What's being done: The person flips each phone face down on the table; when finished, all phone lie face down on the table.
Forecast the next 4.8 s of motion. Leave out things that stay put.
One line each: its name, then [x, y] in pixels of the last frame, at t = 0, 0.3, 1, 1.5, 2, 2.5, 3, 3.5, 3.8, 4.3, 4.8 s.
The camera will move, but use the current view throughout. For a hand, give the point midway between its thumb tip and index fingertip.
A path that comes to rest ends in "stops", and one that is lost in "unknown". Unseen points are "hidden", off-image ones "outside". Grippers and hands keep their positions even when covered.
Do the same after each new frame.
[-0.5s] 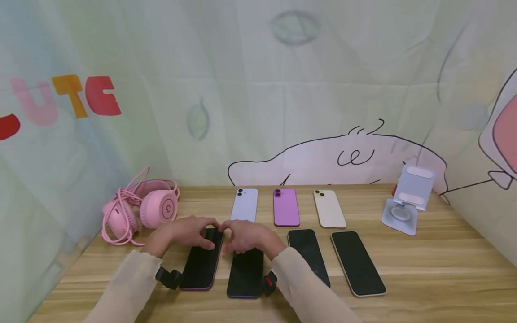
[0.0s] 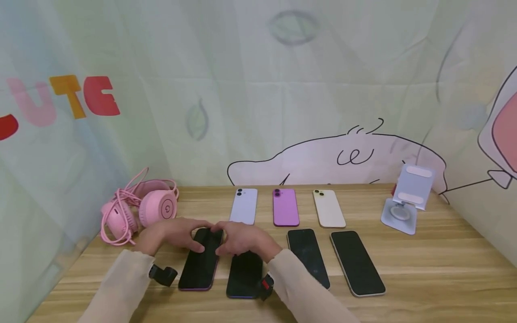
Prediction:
purple phone: [202, 260] [202, 260] [203, 258] [210, 251] [210, 250] [209, 250] [210, 249] [207, 254] [209, 251] [203, 250] [198, 251]
left hand: [201, 238] [202, 238] [201, 237] [207, 228] [210, 223] [211, 222] [212, 222] [209, 225] [209, 222] [208, 221] [201, 221]
right hand: [206, 241] [205, 239] [208, 235] [211, 221] [209, 218] [208, 217] [208, 215] [206, 217] [207, 215] [205, 214] [205, 219]

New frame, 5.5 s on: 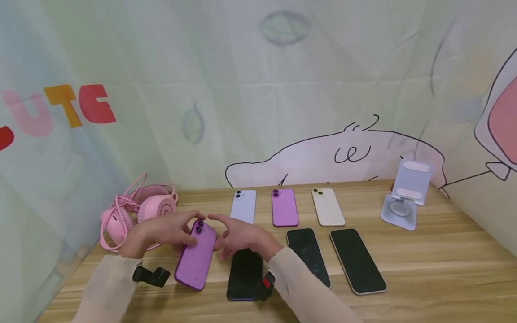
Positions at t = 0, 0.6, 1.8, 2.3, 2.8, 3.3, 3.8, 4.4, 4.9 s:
left hand: [193, 231] [194, 234] [198, 239] [205, 244] [214, 247] [220, 251] [224, 248] [236, 251] [239, 251]
right hand: [203, 230] [207, 229] [208, 232] [219, 232] [232, 234] [242, 232] [249, 228] [249, 236] [250, 229]

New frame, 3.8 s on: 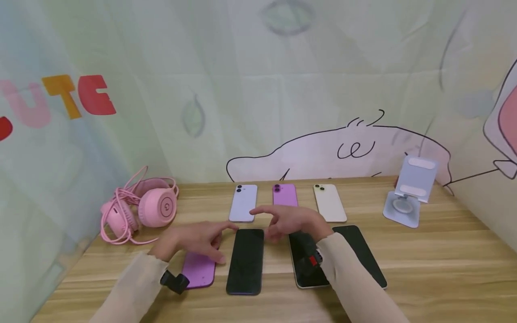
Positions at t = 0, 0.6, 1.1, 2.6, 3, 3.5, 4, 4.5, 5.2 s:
blue phone: [246, 261] [246, 261] [247, 261] [256, 249] [255, 248] [252, 248] [249, 248] [245, 249] [238, 248]
left hand: [224, 243] [236, 246] [239, 246] [247, 236] [249, 232] [248, 223] [246, 221] [242, 225] [233, 230]
right hand: [249, 223] [249, 232] [251, 224] [253, 211] [249, 209] [244, 214] [242, 218] [242, 220] [241, 233]

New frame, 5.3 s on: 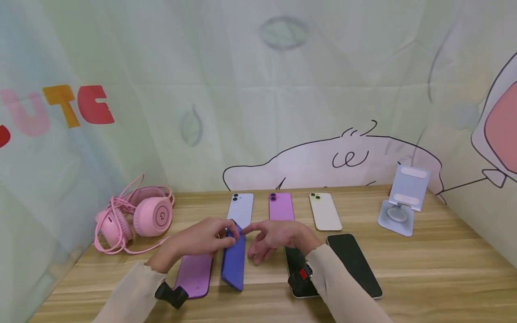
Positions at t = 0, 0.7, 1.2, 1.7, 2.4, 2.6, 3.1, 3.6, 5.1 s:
blue phone: [234, 257] [239, 258] [242, 259] stops
left hand: [227, 239] [228, 244] [233, 246] [233, 245] [232, 249] [232, 249] [231, 251] [239, 254] [271, 254]
right hand: [237, 242] [240, 240] [242, 241] [242, 241] [243, 242] [243, 242] [243, 242] [251, 240] [280, 236]

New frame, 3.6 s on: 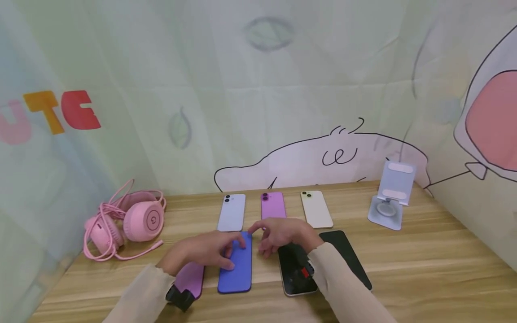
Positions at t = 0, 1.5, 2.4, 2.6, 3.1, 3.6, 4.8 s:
white phone: [296, 264] [296, 264] [296, 264] [296, 264] [296, 264] [296, 262] [292, 253]
left hand: [231, 255] [263, 254] [275, 252] [275, 252] [276, 250] [276, 250] [279, 234]
right hand: [243, 241] [272, 235] [287, 231] [288, 231] [287, 235] [284, 235] [279, 217]

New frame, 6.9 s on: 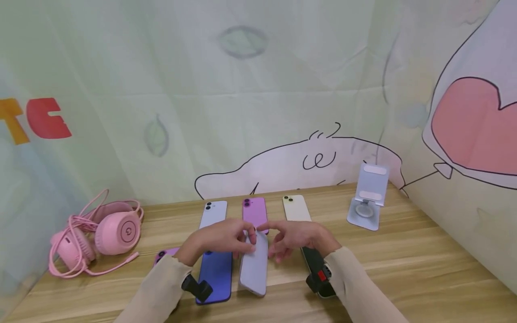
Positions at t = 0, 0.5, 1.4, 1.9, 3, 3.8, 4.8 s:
left hand: [246, 245] [245, 248] [246, 249] [248, 249] [247, 252] [256, 255] [280, 253]
right hand: [254, 239] [255, 240] [256, 240] [257, 239] [258, 239] [262, 238] [285, 230]

